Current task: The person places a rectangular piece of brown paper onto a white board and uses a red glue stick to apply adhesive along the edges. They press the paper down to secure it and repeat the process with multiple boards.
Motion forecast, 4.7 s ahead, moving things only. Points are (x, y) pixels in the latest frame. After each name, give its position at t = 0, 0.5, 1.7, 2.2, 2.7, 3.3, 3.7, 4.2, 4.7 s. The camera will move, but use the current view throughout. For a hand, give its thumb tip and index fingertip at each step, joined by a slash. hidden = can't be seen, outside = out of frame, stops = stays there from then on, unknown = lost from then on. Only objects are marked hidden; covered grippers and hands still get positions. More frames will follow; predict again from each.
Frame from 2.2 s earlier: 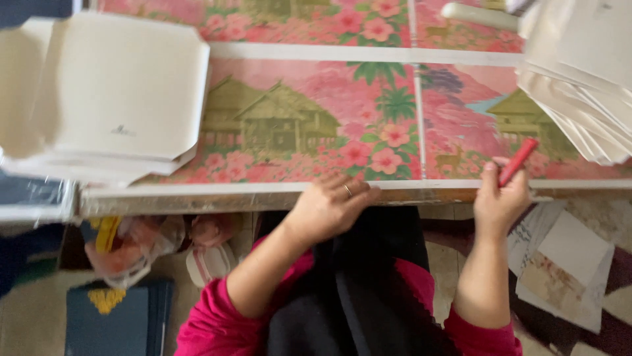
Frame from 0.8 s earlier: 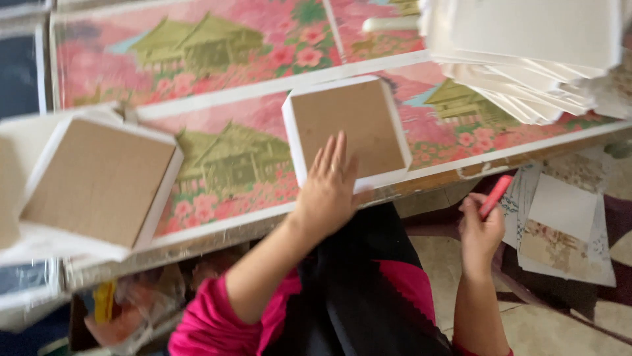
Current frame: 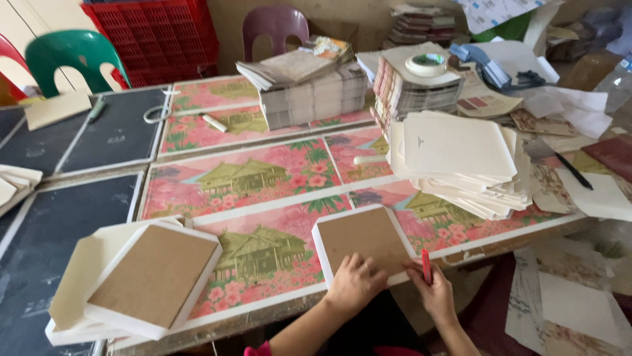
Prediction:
red stick-shaped tool: (427, 267) (413, 263) (377, 290) (408, 283) (437, 275) (422, 249) (428, 244) (368, 276) (351, 323)
cream-covered brown board: (363, 247) (364, 231) (374, 228) (371, 229) (373, 242) (374, 229) (369, 221) (372, 222) (376, 226)
left hand: (390, 283)/(379, 279) (394, 266)/(398, 248) (344, 236)/(339, 219) (384, 294)/(390, 259) (396, 306)/(402, 266) (392, 257)/(407, 242) (369, 266)/(368, 244) (361, 255)/(366, 243) (402, 266)/(394, 246)
right hand: (410, 272)/(412, 263) (427, 285)/(425, 264) (371, 299)/(372, 282) (405, 284)/(408, 263) (418, 277)/(420, 270) (421, 264)/(419, 247) (428, 263)/(427, 246) (380, 293)/(379, 271) (349, 326)/(350, 321)

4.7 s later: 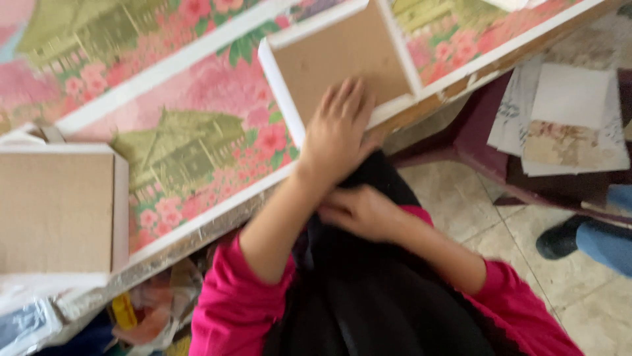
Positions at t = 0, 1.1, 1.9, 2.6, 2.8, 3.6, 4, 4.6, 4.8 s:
red stick-shaped tool: (326, 209) (396, 153) (352, 51) (373, 98) (425, 99) (488, 113) (417, 160) (433, 109) (465, 92)
cream-covered brown board: (341, 74) (340, 112) outside hidden hidden hidden hidden hidden hidden
cream-covered brown board: (56, 213) (56, 213) (56, 213) (53, 218) (102, 198) (138, 52) (337, 119) (336, 99) (337, 88)
left hand: (385, 128)/(371, 100) (332, 171)/(313, 149) (275, 181)/(277, 171) (158, 206)/(141, 198) (195, 216)/(146, 196) (128, 170)/(135, 164) (364, 177)/(364, 177) (385, 149)/(395, 101) (385, 136)/(397, 94)
right hand: (324, 215)/(325, 205) (371, 161)/(356, 174) (342, 55)/(337, 56) (354, 104)/(347, 103) (404, 95)/(397, 106) (476, 98)/(451, 107) (405, 151)/(405, 136) (426, 113)/(428, 100) (463, 123)/(462, 99)

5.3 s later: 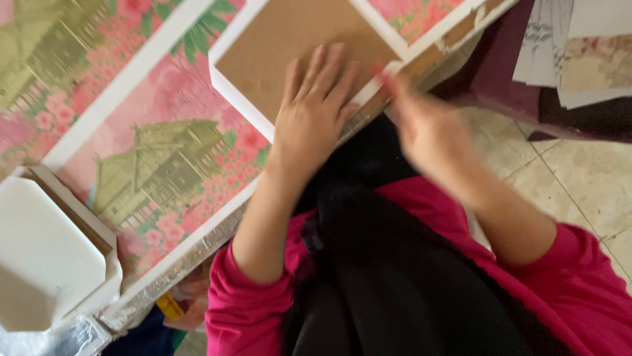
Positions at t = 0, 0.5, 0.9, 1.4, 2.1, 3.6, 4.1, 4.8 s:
red stick-shaped tool: (383, 79) (370, 96) (305, 171) (370, 162) (457, 41) (305, 163) (335, 220) (456, 65)
cream-covered brown board: (306, 54) (307, 69) (314, 64) (319, 109) (309, 64) (255, 92) (251, 136) (324, 124)
left hand: (354, 118)/(349, 73) (306, 141)/(297, 118) (268, 86)/(265, 66) (357, 163)/(363, 142) (360, 104)/(363, 57) (272, 158)/(267, 135) (314, 171)/(307, 141) (219, 163)/(234, 143)
right hand: (397, 118)/(388, 81) (378, 128)/(363, 95) (326, 187)/(310, 152) (380, 142)/(371, 132) (448, 77)/(452, 43) (334, 169)/(308, 142) (336, 229)/(327, 210) (408, 102)/(416, 105)

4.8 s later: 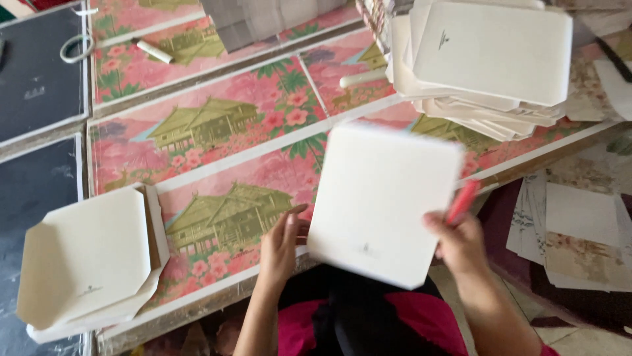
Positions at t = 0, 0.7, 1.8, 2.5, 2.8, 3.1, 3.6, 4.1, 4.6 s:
red stick-shaped tool: (461, 203) (409, 185) (444, 194) (419, 230) (412, 244) (440, 232) (472, 197) (433, 195) (391, 209)
cream-covered brown board: (85, 257) (85, 257) (315, 201) (359, 188) (363, 197) (365, 197) (368, 189) (365, 188) (353, 188)
left hand: (295, 216)/(306, 209) (236, 231)/(228, 219) (219, 180)/(207, 188) (374, 229)/(375, 209) (378, 242)/(377, 224) (388, 236)/(377, 225) (399, 211)/(403, 182) (367, 218)/(365, 193) (343, 199)/(342, 192)
right hand: (429, 217)/(434, 221) (395, 195)/(393, 191) (429, 200)/(424, 194) (409, 224)/(416, 217) (411, 231)/(411, 223) (418, 227)/(422, 224) (467, 210)/(463, 193) (430, 211)/(425, 186) (403, 236)/(395, 201)

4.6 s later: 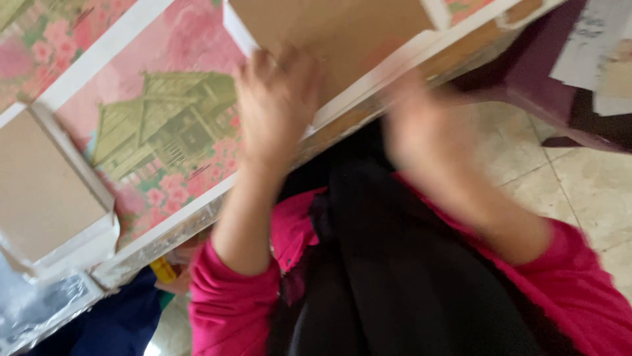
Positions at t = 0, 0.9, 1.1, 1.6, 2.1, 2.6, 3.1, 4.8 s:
red stick-shaped tool: (392, 67) (448, 110) (461, 102) (426, 62) (474, 4) (351, 102) (345, 182) hidden
cream-covered brown board: (331, 35) (362, 61) (364, 52) (352, 11) outside (348, 13) (349, 26) hidden
cream-covered brown board: (47, 188) (47, 188) (47, 188) (47, 188) (47, 188) (47, 188) (47, 188) outside
left hand: (313, 62)/(309, 51) (398, 128)/(401, 96) (409, 142)/(408, 77) (415, 51)/outside (362, 94)/(346, 47) (328, 85)/(340, 52) (389, 114)/(384, 58) (112, 187)/(76, 185)
right hand: (411, 107)/(399, 53) (432, 114)/(432, 78) (440, 106)/(436, 75) (456, 89)/(455, 37) (469, 48)/(480, 2) (381, 125)/(367, 89) (352, 190)/(352, 180) unknown

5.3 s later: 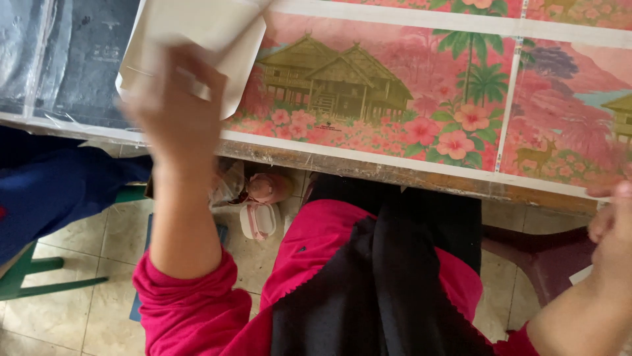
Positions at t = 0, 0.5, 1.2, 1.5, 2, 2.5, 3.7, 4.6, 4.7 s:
red stick-shaped tool: hidden outside (562, 240) (545, 242) (565, 234) (565, 198) (582, 244) (565, 199) (546, 194)
cream-covered brown board: (225, 44) (514, 136) (489, 153) (488, 157) (492, 133) (499, 138) (528, 162) (519, 137) (515, 136)
left hand: (190, 63)/(199, 59) (449, 168)/(452, 173) (454, 207)/(473, 189) (424, 212)/(443, 197) (496, 215)/(551, 187) (534, 183)/(555, 163) (472, 222)/(487, 178) (530, 189)/(562, 161) (528, 189)/(558, 162)
right hand: (624, 185)/(590, 207) (627, 232)/outside (526, 220)/(531, 215) (519, 225)/(529, 223) (541, 210)/(552, 201) (560, 209)/(573, 185) (570, 244)/(585, 243) (551, 239)/(580, 208) (528, 220)/(558, 191)

